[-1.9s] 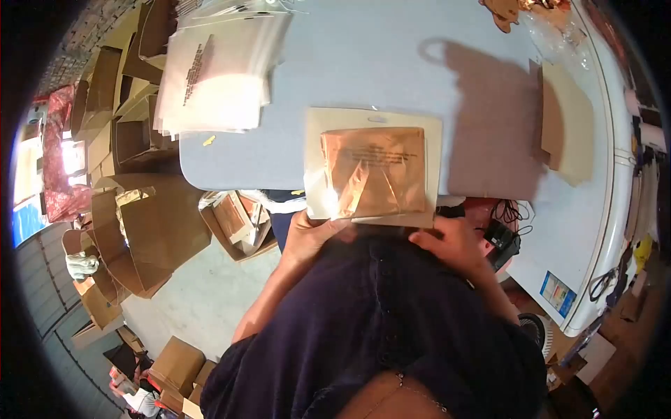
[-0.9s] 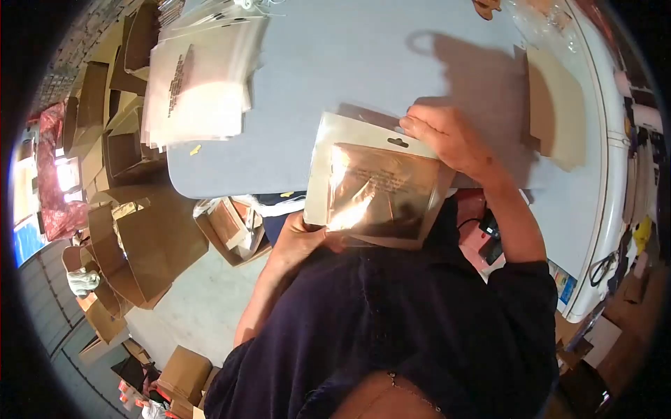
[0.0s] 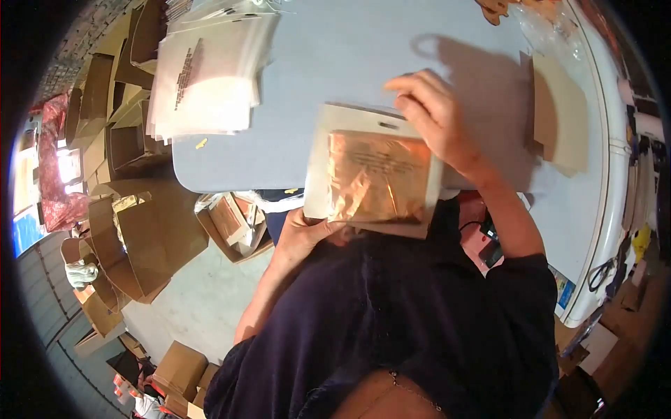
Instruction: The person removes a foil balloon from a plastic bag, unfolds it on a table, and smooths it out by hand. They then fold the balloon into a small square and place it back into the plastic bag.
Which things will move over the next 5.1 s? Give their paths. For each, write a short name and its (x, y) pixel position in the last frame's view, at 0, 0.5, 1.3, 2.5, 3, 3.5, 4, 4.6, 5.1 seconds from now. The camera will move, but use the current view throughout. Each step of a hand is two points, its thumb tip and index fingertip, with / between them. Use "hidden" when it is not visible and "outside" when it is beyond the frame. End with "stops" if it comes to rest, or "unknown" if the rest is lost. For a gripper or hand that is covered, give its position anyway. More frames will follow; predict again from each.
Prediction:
clear bag with folded copper balloon and card: (374, 173) (367, 156) (367, 155) (374, 120) (379, 98) (381, 94) (383, 90) (380, 94) (384, 98)
thin adhesive backing strip: hidden hidden hidden (377, 184) hidden hidden hidden (398, 154) (398, 154)
left hand: (339, 221)/(343, 214) (327, 214)/(322, 197) (328, 214)/(320, 193) (330, 169)/(306, 141) (367, 154)/(374, 119) (364, 145)/(378, 117) (388, 161)/(396, 119) (409, 129)/(433, 102) (408, 130)/(432, 103)
right hand: (396, 101)/(394, 91) (444, 218)/(442, 204) (415, 212)/(415, 199) (431, 172)/(437, 156) (384, 190)/(381, 171) (381, 192)/(374, 169) (384, 193)/(375, 171) (391, 196)/(382, 179) (452, 189)/(449, 171)

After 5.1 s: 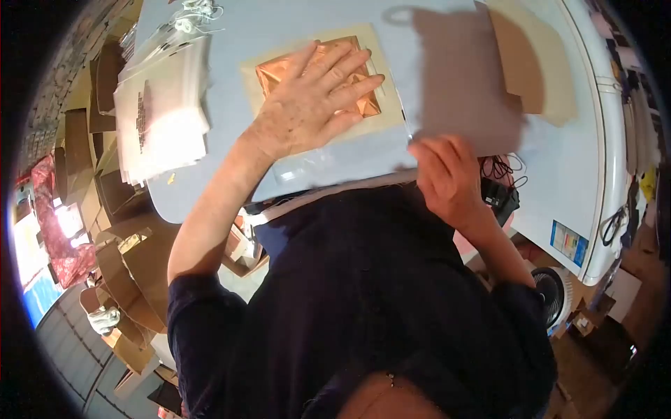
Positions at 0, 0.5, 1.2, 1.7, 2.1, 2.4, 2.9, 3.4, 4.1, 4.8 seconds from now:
clear bag with folded copper balloon and card: (323, 89) (322, 92) (322, 90) (320, 91) (319, 93) (318, 97) (306, 115) (303, 130) (295, 124) (288, 135)
thin adhesive backing strip: (341, 148) (341, 148) (342, 149) (353, 212) (353, 338) hidden hidden hidden hidden hidden
right hand: (423, 167)/(414, 148) (432, 158)/(415, 143) (416, 139)/(417, 135) (394, 226)/(403, 228) (413, 299)/(418, 288) (430, 187)/(429, 140) (416, 173)/(409, 152) (403, 181)/(403, 165) (388, 144)/(400, 145) (392, 136)/(385, 125)

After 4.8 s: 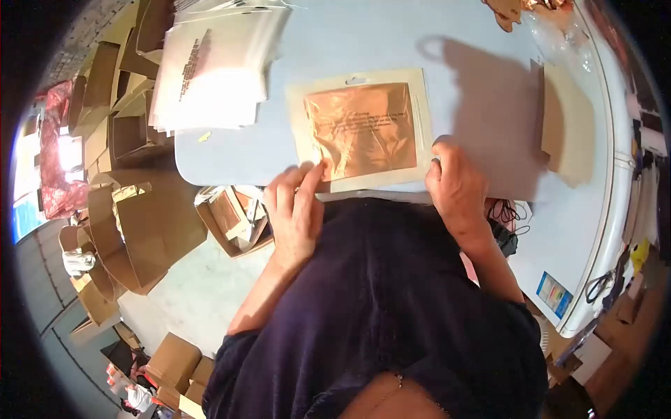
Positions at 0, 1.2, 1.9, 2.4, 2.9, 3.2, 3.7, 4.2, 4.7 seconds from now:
clear bag with folded copper balloon and card: (361, 131) (360, 190) (213, 226) (228, 208) (228, 208) hidden hidden hidden hidden
copper foil letter A balloon: hidden outside outside outside outside (438, 83) (422, 64) (424, 55) (382, 51)
left hand: (307, 189)/(315, 163) (331, 242)/(333, 240) (234, 239)/(230, 229) (207, 231)/(208, 227) (225, 77)/(214, 30) (411, 96)/(419, 51) (414, 82)/(412, 34) (427, 102)/(429, 49) outside
right hand: (436, 160)/(436, 149) (419, 220)/(436, 195) outside outside (429, 43)/(432, 39) (418, 172)/(421, 159) (466, 95)/(491, 67) (420, 166)/(422, 123) outside

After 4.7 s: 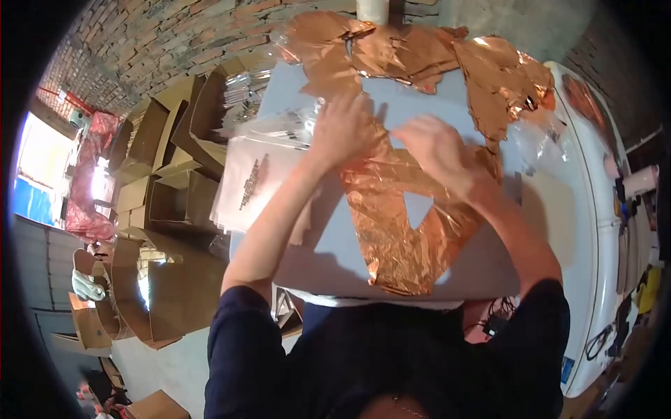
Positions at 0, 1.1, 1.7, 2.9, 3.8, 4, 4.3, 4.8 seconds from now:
copper foil balloon: (327, 54) (321, 50) (323, 49) (321, 48) (321, 45) (322, 45) (319, 42) (321, 23)
left hand: (371, 130)/(367, 93) (334, 81)/(334, 82) (325, 77)/(328, 83) (326, 73)/(327, 84) (327, 77)/(329, 83) (327, 78)/(329, 81) (324, 70)/(324, 74) (312, 16)/(309, 16)
right hand: (409, 144)/(399, 131) (349, 83)/(357, 86) (344, 78)/(344, 68) (339, 71)/(340, 74) (340, 63)/(340, 61) (337, 59)/(338, 58) (334, 77)/(332, 73) (310, 69)/(313, 52)

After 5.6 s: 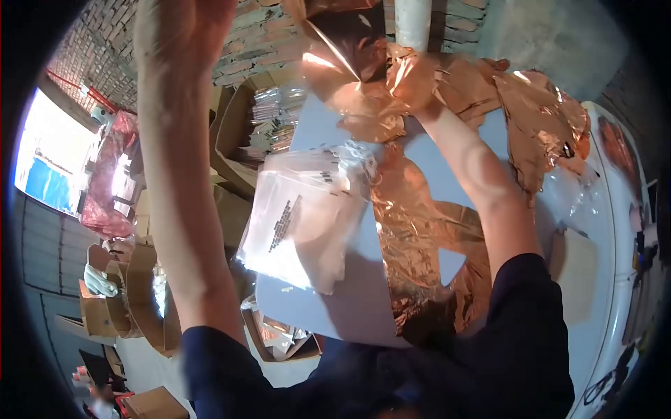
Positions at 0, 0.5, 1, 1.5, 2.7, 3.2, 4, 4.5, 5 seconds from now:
copper foil balloon: (354, 58) (511, 176) (470, 269) (459, 260) (451, 264) (463, 260) (457, 265) (455, 268) (458, 257)
right hand: (370, 84)/(357, 77) (474, 147)/(441, 152) (517, 184)/(519, 180) (472, 178)/(475, 172) (473, 177)/(469, 174) (469, 179)/(464, 174) (454, 224)/(468, 192) (459, 223)/(468, 191) (501, 208)/(518, 197)

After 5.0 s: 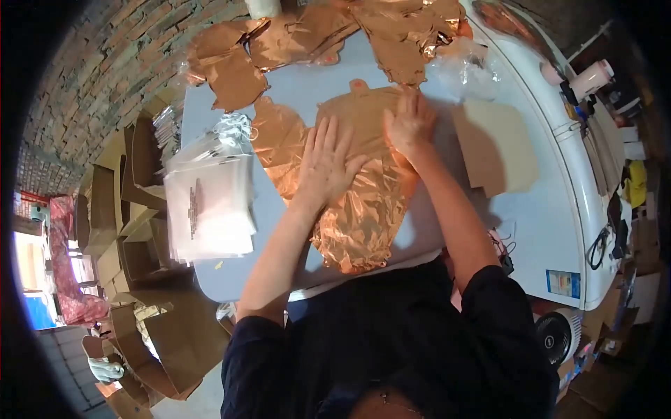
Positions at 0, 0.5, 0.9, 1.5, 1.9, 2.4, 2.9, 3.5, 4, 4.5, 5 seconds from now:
copper foil balloon: (404, 37) (401, 25) (404, 21) (410, 17) (408, 17) (415, 18) (405, 8) (293, 1) (278, 29) (343, 165) (344, 187)
left hand: (362, 157)/(349, 124) (361, 156)/(341, 116) (364, 137)/(350, 95) (398, 48)/(394, 48) (386, 36)/(401, 43) (390, 13)/(392, 16) outside outside (232, 5)/(243, 8) (295, 238)/(293, 236) (339, 266)/(337, 280)
right hand: (387, 110)/(401, 94) (381, 70)/(387, 71) (391, 57)/(394, 56) (393, 43)/(393, 43) (390, 67)/(392, 64) (394, 64)/(390, 58) (398, 6)/(401, 6) outside (327, 33)/(329, 19) (366, 35)/(365, 37) (340, 91)/(346, 90)

